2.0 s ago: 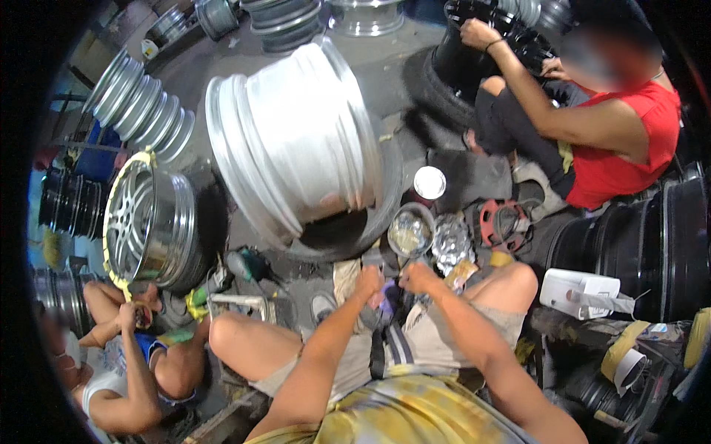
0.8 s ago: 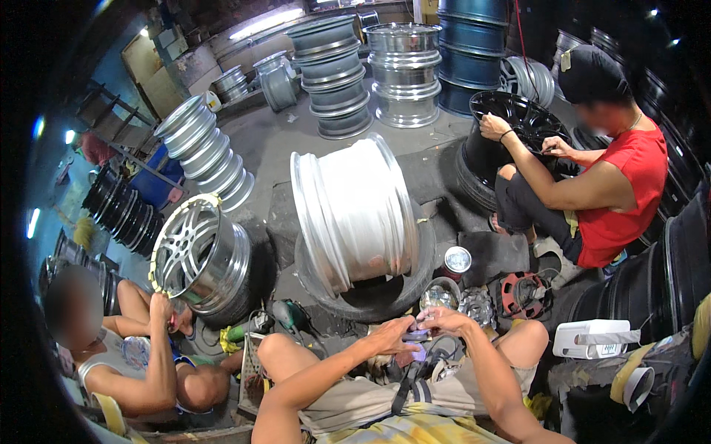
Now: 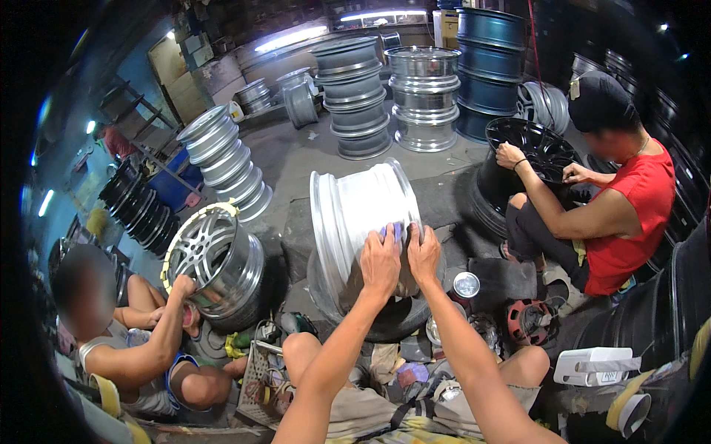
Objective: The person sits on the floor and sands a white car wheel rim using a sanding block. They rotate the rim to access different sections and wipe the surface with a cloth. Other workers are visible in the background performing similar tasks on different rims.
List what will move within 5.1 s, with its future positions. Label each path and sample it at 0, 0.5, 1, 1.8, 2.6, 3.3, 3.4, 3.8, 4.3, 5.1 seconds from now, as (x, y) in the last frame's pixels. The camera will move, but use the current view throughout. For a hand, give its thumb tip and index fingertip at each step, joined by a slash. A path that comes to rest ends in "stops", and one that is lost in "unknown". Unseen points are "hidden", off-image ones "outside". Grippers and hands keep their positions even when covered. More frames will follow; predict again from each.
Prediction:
purple sanding block: (392, 233) (391, 218) (396, 241) (389, 227) (390, 229) (379, 221) (370, 203) (381, 219) (398, 234) (386, 208)
left hand: (395, 242)/(389, 228) (390, 233)/(388, 218) (402, 246)/(400, 238) (396, 229)/(391, 219) (390, 238)/(388, 226) (382, 227)/(381, 221) (373, 216)/(372, 209) (384, 226)/(383, 216) (398, 244)/(395, 230) (393, 214)/(388, 203)

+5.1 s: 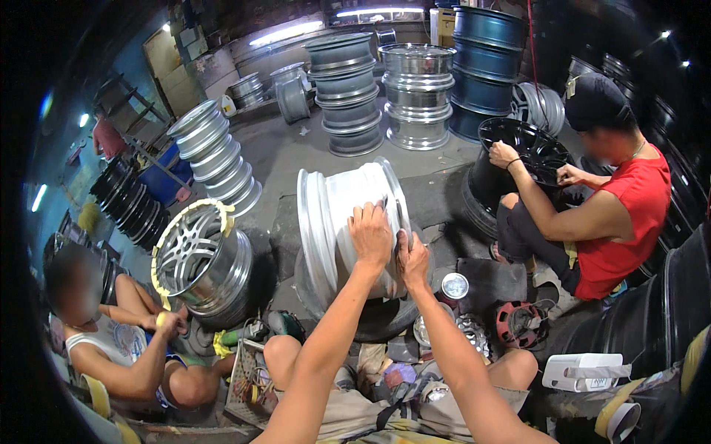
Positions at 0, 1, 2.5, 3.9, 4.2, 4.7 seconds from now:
purple sanding block: (378, 208) (374, 262) (281, 229) (324, 251) (368, 341) (382, 356)
beige cloth: (371, 361) (371, 361) (352, 257) (367, 377) (379, 385) (381, 386)
left hand: (385, 214)/(381, 203) (379, 265)/(380, 258) (285, 234)/(286, 244) (324, 259)/(318, 268) (366, 345)/(363, 342) (372, 368)/(373, 364)
right hand: (401, 231)/(406, 242) (403, 234)/(410, 239) (392, 221)/(385, 220) (384, 398)/(381, 389) (407, 395)/(406, 392) (405, 376)/(408, 373)

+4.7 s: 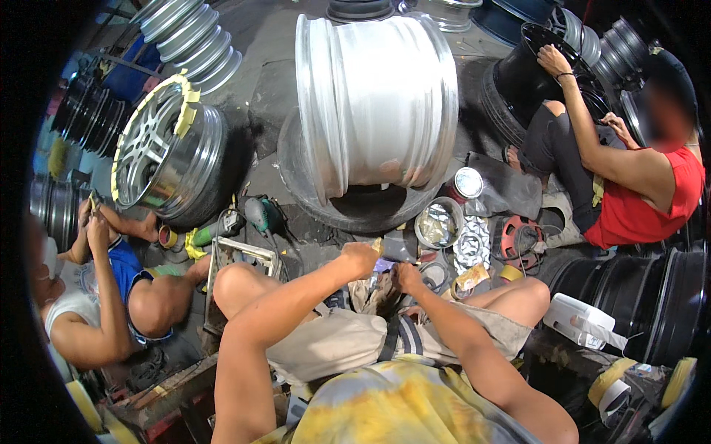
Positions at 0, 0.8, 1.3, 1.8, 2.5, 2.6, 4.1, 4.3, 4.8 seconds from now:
red-brown sandpaper piece: hidden hidden hidden (419, 228) (421, 208) (421, 210) (428, 86) (429, 93) (421, 72)
left hand: (366, 269)/(366, 264) (389, 254)/(389, 252) (395, 256)/(389, 249) (402, 222)/(403, 212) (406, 196)/(396, 200) (410, 197)/(400, 202) (329, 10)/(312, 9) (317, 28)/(306, 40) (314, 27)/(306, 40)
right hand: (395, 274)/(397, 271) (422, 269)/(421, 265) (433, 265)/(434, 262) (425, 224)/(419, 226) (430, 203)/(424, 208) (430, 203)/(424, 209) (428, 109)/(433, 85) (432, 113)/(432, 88) (437, 97)/(428, 75)

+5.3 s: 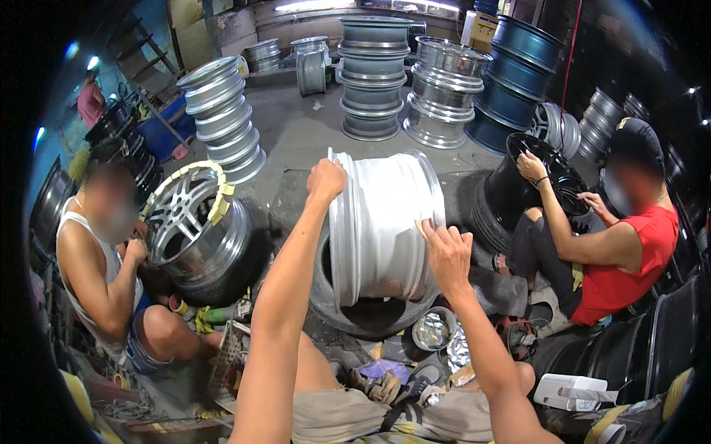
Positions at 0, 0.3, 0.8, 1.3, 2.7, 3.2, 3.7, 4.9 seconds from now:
red-brown sandpaper piece: (422, 225) (423, 223) (424, 203) (421, 227) (420, 226) (417, 194) (427, 211) (424, 231)
right hand: (429, 235)/(427, 219) (428, 230)/(426, 214) (429, 220)/(426, 204) (423, 235)/(421, 220) (420, 232)/(419, 217) (416, 214)/(416, 198) (420, 215)/(419, 203) (424, 232)/(424, 218)

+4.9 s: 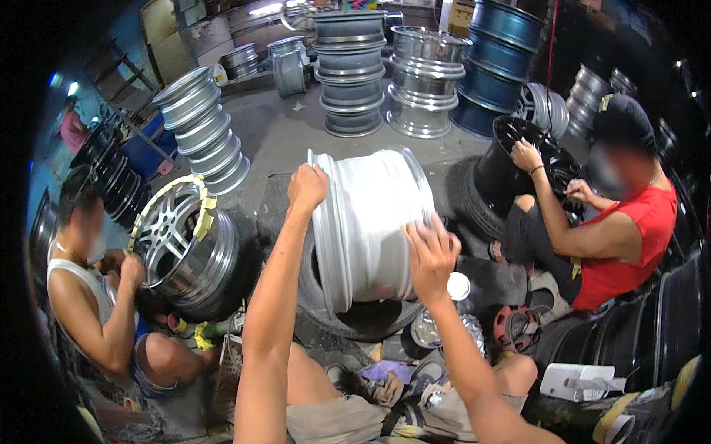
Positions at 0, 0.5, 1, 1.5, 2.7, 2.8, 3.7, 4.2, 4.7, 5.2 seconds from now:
red-brown sandpaper piece: (410, 230) (404, 193) (432, 250) (411, 233) (405, 199) (408, 221) (405, 215) (408, 190) (442, 252) (450, 256)
right hand: (410, 232)/(408, 217) (406, 204)/(404, 189) (425, 261)/(425, 244) (412, 247)/(413, 229) (415, 217)/(407, 201) (416, 226)/(409, 211) (408, 224)/(406, 209) (410, 202)/(406, 191) (443, 259)/(440, 262) (455, 260)/(438, 258)

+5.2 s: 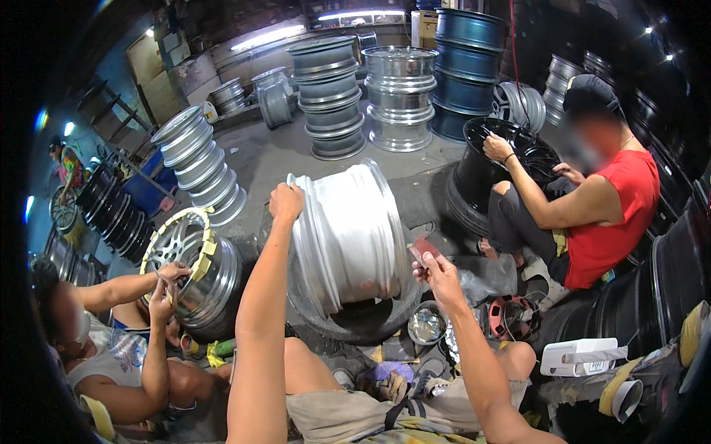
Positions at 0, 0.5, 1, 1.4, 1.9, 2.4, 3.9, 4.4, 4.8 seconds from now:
red-brown sandpaper piece: (425, 251) (419, 248) (388, 226) (397, 232) (395, 212) (417, 223) (383, 224) (376, 200) (392, 222)
right hand: (430, 253)/(416, 254) (411, 244)/(426, 235) (382, 220)/(403, 228) (387, 220)/(408, 231) (383, 207)/(407, 218) (413, 219)/(420, 223) (390, 235)/(381, 217) (390, 217)/(379, 204) (401, 233)/(388, 218)

